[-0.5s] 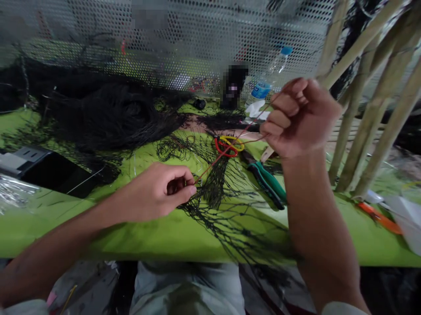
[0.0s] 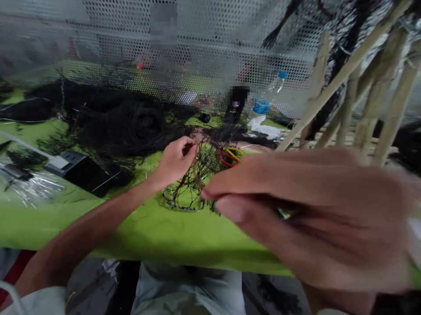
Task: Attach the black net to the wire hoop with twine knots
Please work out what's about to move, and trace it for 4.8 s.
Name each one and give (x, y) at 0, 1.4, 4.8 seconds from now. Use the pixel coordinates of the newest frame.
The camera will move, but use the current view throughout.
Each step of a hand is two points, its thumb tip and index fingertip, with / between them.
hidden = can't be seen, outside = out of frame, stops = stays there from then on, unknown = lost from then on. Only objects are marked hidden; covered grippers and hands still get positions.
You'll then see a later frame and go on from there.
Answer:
black net on wire hoop: (191, 175) (189, 165) (202, 181)
left hand: (197, 146)/(197, 149) (191, 150)/(192, 142) (197, 171)/(200, 166)
right hand: (209, 198)/(191, 200) (197, 180)/(202, 188) unknown

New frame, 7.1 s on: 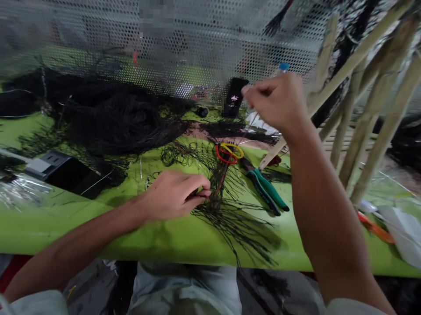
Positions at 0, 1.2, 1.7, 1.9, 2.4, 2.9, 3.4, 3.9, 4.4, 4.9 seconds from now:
black net on wire hoop: (207, 208) (194, 181) (194, 179) (198, 170) (196, 177) (191, 182) (192, 180) (199, 182) (203, 188) (197, 182)
reddish-brown twine: hidden (200, 159) (199, 166) (204, 166) (192, 174) (179, 182) (166, 191) (185, 176) (203, 161) (203, 165)
left hand: (202, 192)/(205, 193) (196, 167)/(191, 162) (195, 157)/(192, 172) (194, 164)/(192, 166) (198, 180)/(202, 158) (206, 152)/(199, 159) (195, 160)/(197, 162) (195, 180)/(201, 168) (201, 185)/(200, 176) (197, 173)/(195, 171)

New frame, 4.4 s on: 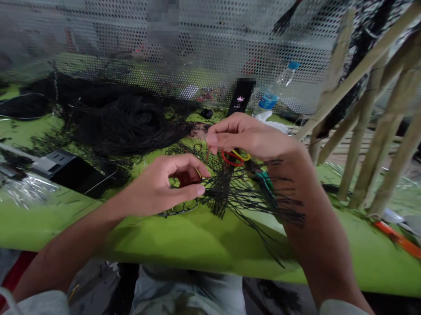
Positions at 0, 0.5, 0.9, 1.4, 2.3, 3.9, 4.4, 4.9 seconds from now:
black net on wire hoop: (207, 191) (201, 185) (195, 182) (184, 181) (187, 171) (183, 164) (178, 158) (187, 164)
reddish-brown twine: (207, 162) (207, 166) (203, 169) (196, 164) (195, 160) (202, 147) (227, 146) (184, 148)
left hand: (205, 188)/(204, 178) (202, 175)/(199, 173) (202, 172)/(201, 175) (195, 162)/(192, 171) (192, 164)/(191, 163) (176, 134)/(170, 141) (170, 133)/(162, 139) (175, 143)/(182, 146)
right hand: (204, 142)/(213, 156) (213, 160)/(218, 178) (204, 164)/(212, 180) (209, 163)/(214, 178) (200, 159)/(206, 167) (224, 150)/(214, 135) unknown

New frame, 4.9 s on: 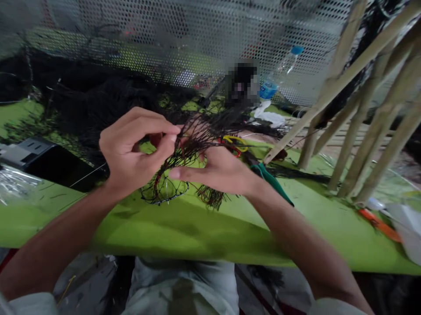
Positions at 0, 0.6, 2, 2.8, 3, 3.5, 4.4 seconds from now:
black net on wire hoop: (184, 153) (186, 160) hidden (194, 175) (195, 174) (196, 162) (197, 164)
reddish-brown twine: (181, 136) (154, 128) (173, 170) (225, 236) (225, 236) (225, 236) (222, 223)
left hand: (170, 130)/(179, 133) (134, 96)/(135, 91) (166, 212)/(161, 211) (219, 172)/(214, 154) (234, 156)/(217, 163) (215, 147)/(218, 147) (197, 151)/(201, 136)
right hand: (163, 167)/(166, 160) (176, 160)/(176, 166) unknown

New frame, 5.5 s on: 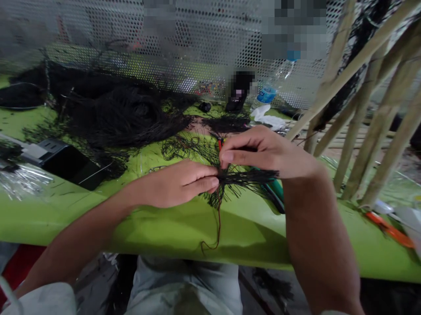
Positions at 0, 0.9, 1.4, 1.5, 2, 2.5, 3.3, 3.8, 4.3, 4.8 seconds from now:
black net on wire hoop: (214, 179) (196, 172) (211, 186) (185, 180) (199, 190) (179, 175) (181, 172) (185, 169) (175, 162) (177, 168)
reddish-brown twine: (219, 219) (224, 216) (226, 214) (230, 215) (227, 216) (230, 207) (224, 204) stops
red and yellow handled scissors: (222, 144) (222, 144) (222, 144) (222, 144) (222, 144) (222, 144) (228, 147) (238, 142) (236, 136) (217, 162)
left hand: (219, 179)/(205, 191) (218, 159)/(212, 183) (217, 185)/(209, 197) (215, 167)/(204, 180) (219, 183)/(202, 197) (202, 140)/(196, 158) (202, 142)/(199, 156) (203, 144)/(202, 159) (184, 121)/(183, 144) (196, 129)/(189, 155)

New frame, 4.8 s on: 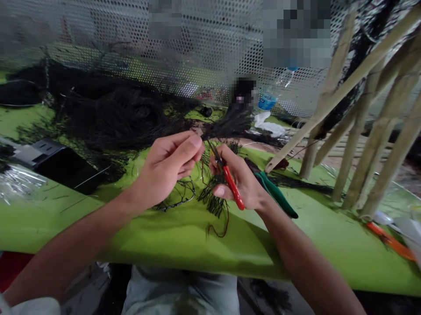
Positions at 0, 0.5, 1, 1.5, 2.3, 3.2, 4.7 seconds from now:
black net on wire hoop: (181, 175) (180, 182) (178, 184) (172, 184) (178, 183) (184, 188) (174, 180)
red and yellow handled scissors: (224, 171) (221, 169) (218, 170) (213, 171) (231, 153) stops
left hand: (202, 135)/(193, 161) (203, 146)/(193, 165) (204, 148)/(196, 167) (198, 140)/(188, 156) (208, 143)/(202, 164) (217, 157)/(215, 165) (203, 151)/(202, 153)
right hand: (214, 192)/(219, 169) (202, 182)/(219, 174) (198, 183)/(216, 175) (191, 169)/(219, 181) (212, 155)/(201, 154) (221, 163)/(223, 174) (216, 159)/(208, 158)

